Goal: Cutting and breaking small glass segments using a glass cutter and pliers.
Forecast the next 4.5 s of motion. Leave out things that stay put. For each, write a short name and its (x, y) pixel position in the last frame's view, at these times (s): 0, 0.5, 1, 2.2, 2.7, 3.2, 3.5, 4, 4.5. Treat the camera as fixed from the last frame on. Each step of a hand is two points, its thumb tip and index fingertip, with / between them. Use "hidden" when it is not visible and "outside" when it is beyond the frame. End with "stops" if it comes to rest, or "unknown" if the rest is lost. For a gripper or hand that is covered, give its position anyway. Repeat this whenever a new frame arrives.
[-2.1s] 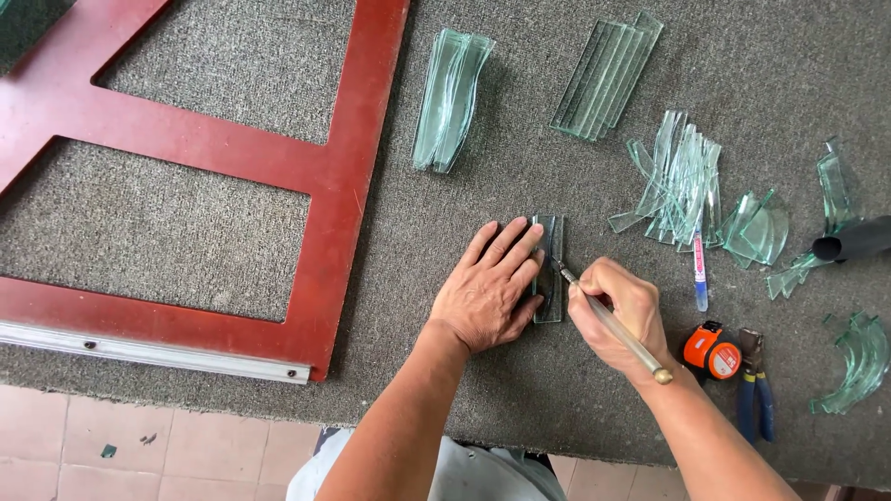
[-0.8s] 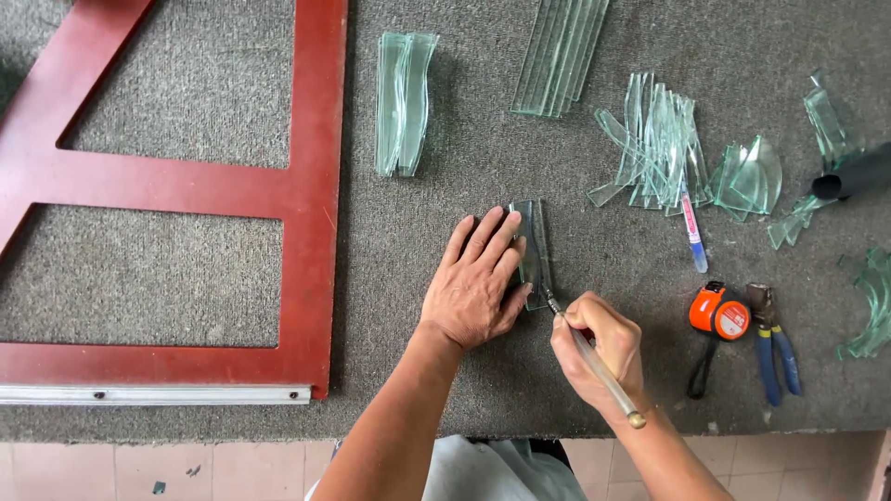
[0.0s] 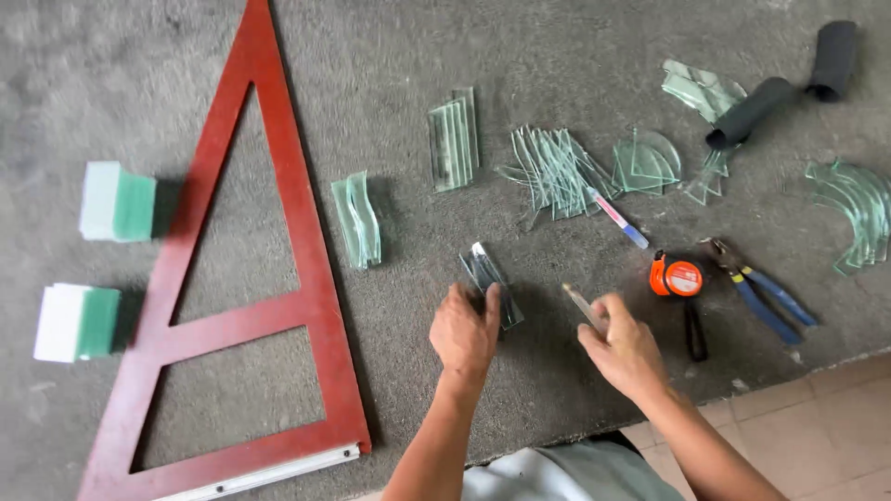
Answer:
glass cutter with brass-tipped handle: (590, 315) (543, 334) (543, 334) (552, 377) (550, 398) (533, 278) stops
blue-handled pliers: (755, 287) (755, 287) (755, 287) (755, 287) (755, 287) (755, 287) (702, 311) (712, 336) outside
small clear glass strip: (494, 287) (451, 327) (459, 402) (455, 426) (455, 431) (488, 427) (496, 431) (501, 446) (526, 431)
left hand: (494, 289)/(471, 301) (462, 337)/(449, 344) (452, 408)/(458, 414) (471, 435)/(470, 441) (470, 445)/(471, 448) (487, 452)/(488, 455) (489, 444)/(489, 449) (486, 450)/(478, 450) (528, 439)/(501, 423)
right hand: (586, 325)/(593, 308) (668, 339)/(676, 316) (591, 373)/(589, 344) (580, 374)/(558, 400) (577, 386)/(556, 408) (585, 379)/(578, 367) (705, 349)/(720, 323) (709, 354)/(707, 365) outside

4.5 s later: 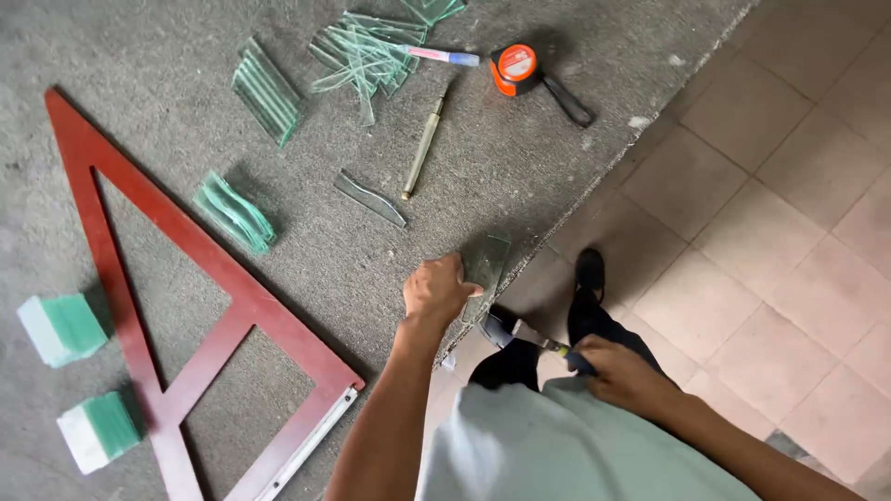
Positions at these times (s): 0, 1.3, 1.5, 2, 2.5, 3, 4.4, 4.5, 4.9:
glass cutter with brass-tipped handle: (425, 142) (425, 142) (425, 142) (425, 142) (425, 142) (425, 142) (425, 142) (399, 236) (378, 229)
blue-handled pliers: (546, 345) (533, 344) (528, 335) (541, 350) (611, 255) (517, 147) (589, 172) stops
small clear glass strip: (480, 283) (499, 276) (488, 272) (505, 287) (491, 250) (432, 299) (283, 164) stops
small clear glass strip: hidden hidden hidden hidden hidden (329, 95) (320, 142) (321, 141) (311, 196)
thin curved glass offcut: hidden hidden hidden hidden (579, 192) (460, 107) hidden hidden hidden
left hand: (483, 289)/(456, 282) (493, 225)/(459, 204) (488, 225)/(467, 194) (482, 237)/(470, 202) (496, 243)/(480, 235) (406, 262)/(411, 265) (363, 172)/(335, 172) (362, 176)/(338, 174) (343, 218)/(343, 214)
right hand: (593, 378)/(573, 368) (546, 372)/(537, 361) (542, 368)/(531, 360) (560, 378)/(545, 360) (649, 282)/(626, 264) (539, 156)/(549, 171) (519, 250)/(492, 236) (502, 237)/(481, 230) (507, 229)/(488, 222)

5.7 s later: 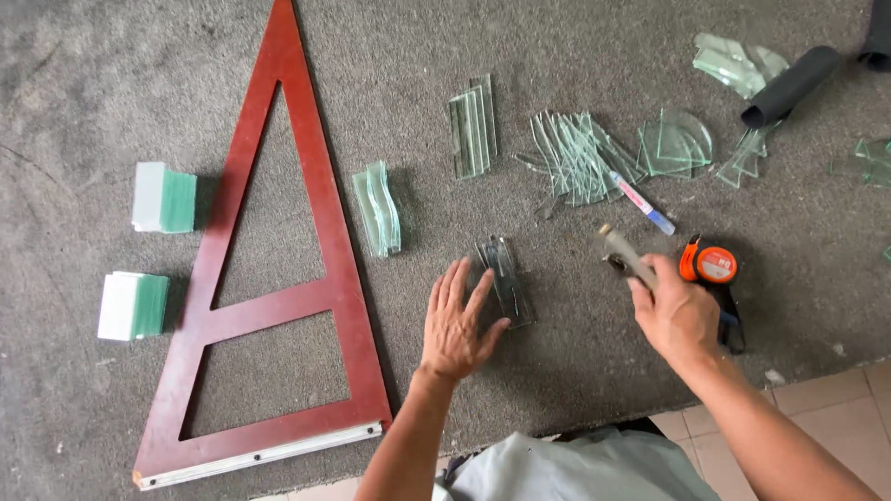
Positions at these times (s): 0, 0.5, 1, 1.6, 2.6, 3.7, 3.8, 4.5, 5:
glass cutter with brass-tipped handle: (638, 264) (523, 222) (535, 222) (536, 222) (538, 217) (570, 213) (562, 212) (529, 223) (532, 224)
small clear glass strip: (504, 283) (499, 250) (504, 252) (505, 250) (508, 246) (501, 245) stops
left hand: (509, 319)/(488, 270) (508, 295)/(488, 234) (510, 295)/(491, 235) (509, 286)/(495, 235) (513, 283)/(499, 235) (510, 280)/(495, 223) stops
right hand: (630, 287)/(642, 273) (516, 261)/(516, 264) (521, 263)/(520, 265) (522, 261)/(519, 264) (524, 256)/(523, 259) (558, 200)/(557, 212) (548, 205)/(547, 206) (518, 214)/(523, 211) (521, 208)/(527, 208)

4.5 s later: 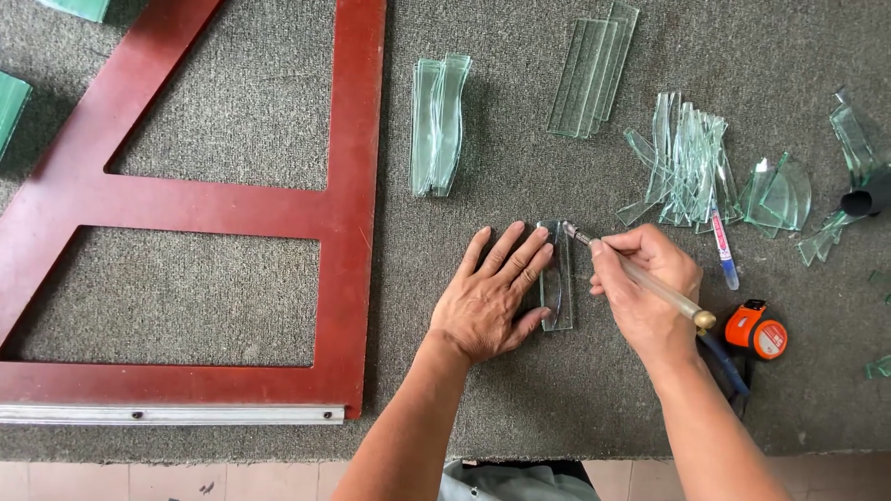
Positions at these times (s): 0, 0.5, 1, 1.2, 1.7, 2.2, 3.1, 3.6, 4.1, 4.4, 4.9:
glass cutter with brass-tipped handle: (640, 274) (634, 273) (629, 273) (607, 275) (601, 271) (596, 266) (602, 275) (602, 291) (610, 308) (616, 322) (605, 344)
small clear glass strip: (555, 276) (559, 275) (560, 275) (553, 278) (546, 273) (539, 268) stops
left hand: (546, 314)/(550, 243) (547, 311)/(554, 241) (548, 311)/(553, 239) (543, 310)/(544, 240) (666, 337)/(669, 270) (529, 308)/(528, 234) stops
right hand: (599, 250)/(603, 247) (599, 242)/(604, 244) (594, 241)/(594, 250) (584, 243)/(588, 257) (540, 255)/(545, 257) (566, 236)/(569, 253) (573, 248)/(575, 260) (568, 259)/(572, 277) (573, 276)/(579, 299) (576, 285)/(587, 312) (573, 305)/(578, 332)

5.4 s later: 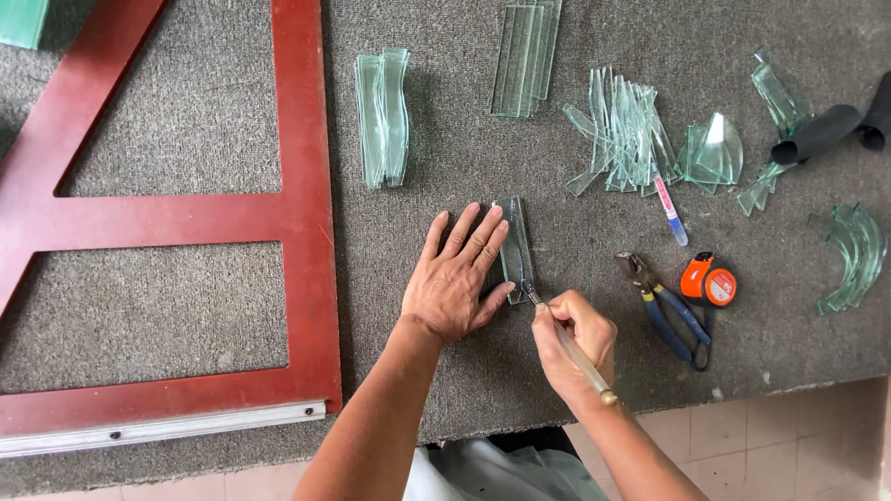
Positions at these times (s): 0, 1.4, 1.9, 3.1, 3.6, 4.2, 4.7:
glass cutter with brass-tipped handle: (571, 345) (674, 372) (623, 360) (584, 243) stops
blue-handled pliers: (660, 305) (660, 305) (660, 305) (629, 306) (644, 432) (540, 468) (525, 478)
small clear glass strip: (514, 250) (494, 350) (526, 340) (467, 398) (495, 370) (485, 374) (484, 381)
left hand: (511, 289)/(503, 221) (532, 378)/(525, 385) (556, 383)/(547, 386) (472, 414)/(471, 415) (502, 386)/(486, 384) (494, 390)/(486, 380) (495, 403)/(486, 392)
right hand: (547, 310)/(551, 337) (669, 383)/(648, 387) (652, 344)/(622, 363) (629, 336)/(630, 314) (631, 452)/(626, 451) (531, 491)/(522, 484) outside/(500, 484)

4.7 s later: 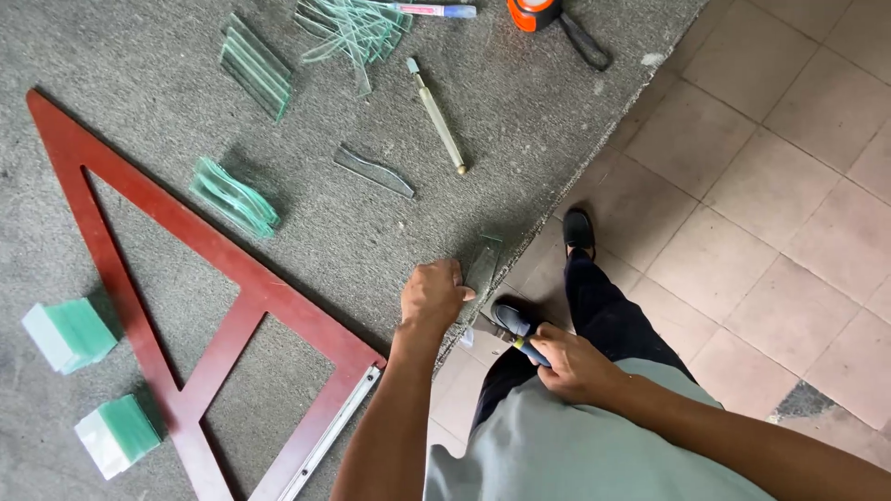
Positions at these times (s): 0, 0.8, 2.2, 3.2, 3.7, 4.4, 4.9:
glass cutter with brass-tipped handle: (437, 117) (437, 117) (437, 117) (437, 117) (498, 136) (518, 66) (522, 155)
blue-handled pliers: (518, 342) (531, 338) (627, 11) (647, 128) stops
small clear glass strip: (476, 283) (477, 291) (433, 203) (317, 187) stops
small clear glass strip: hidden hidden (359, 64) (359, 64) (334, 79) (382, 139) (486, 174)
left hand: (474, 296)/(459, 292) (470, 306)/(456, 305) (456, 201)/(435, 211) (320, 183)/(301, 196) (366, 90)/(330, 107) (399, 153)/(404, 151) (492, 198)/(483, 208)
right hand: (542, 367)/(533, 356) (562, 354)/(546, 348) (679, 3)/(679, 14) (536, 147)/(518, 119) (526, 151)/(505, 158) (513, 85)/(508, 82) (521, 176)/(519, 167)

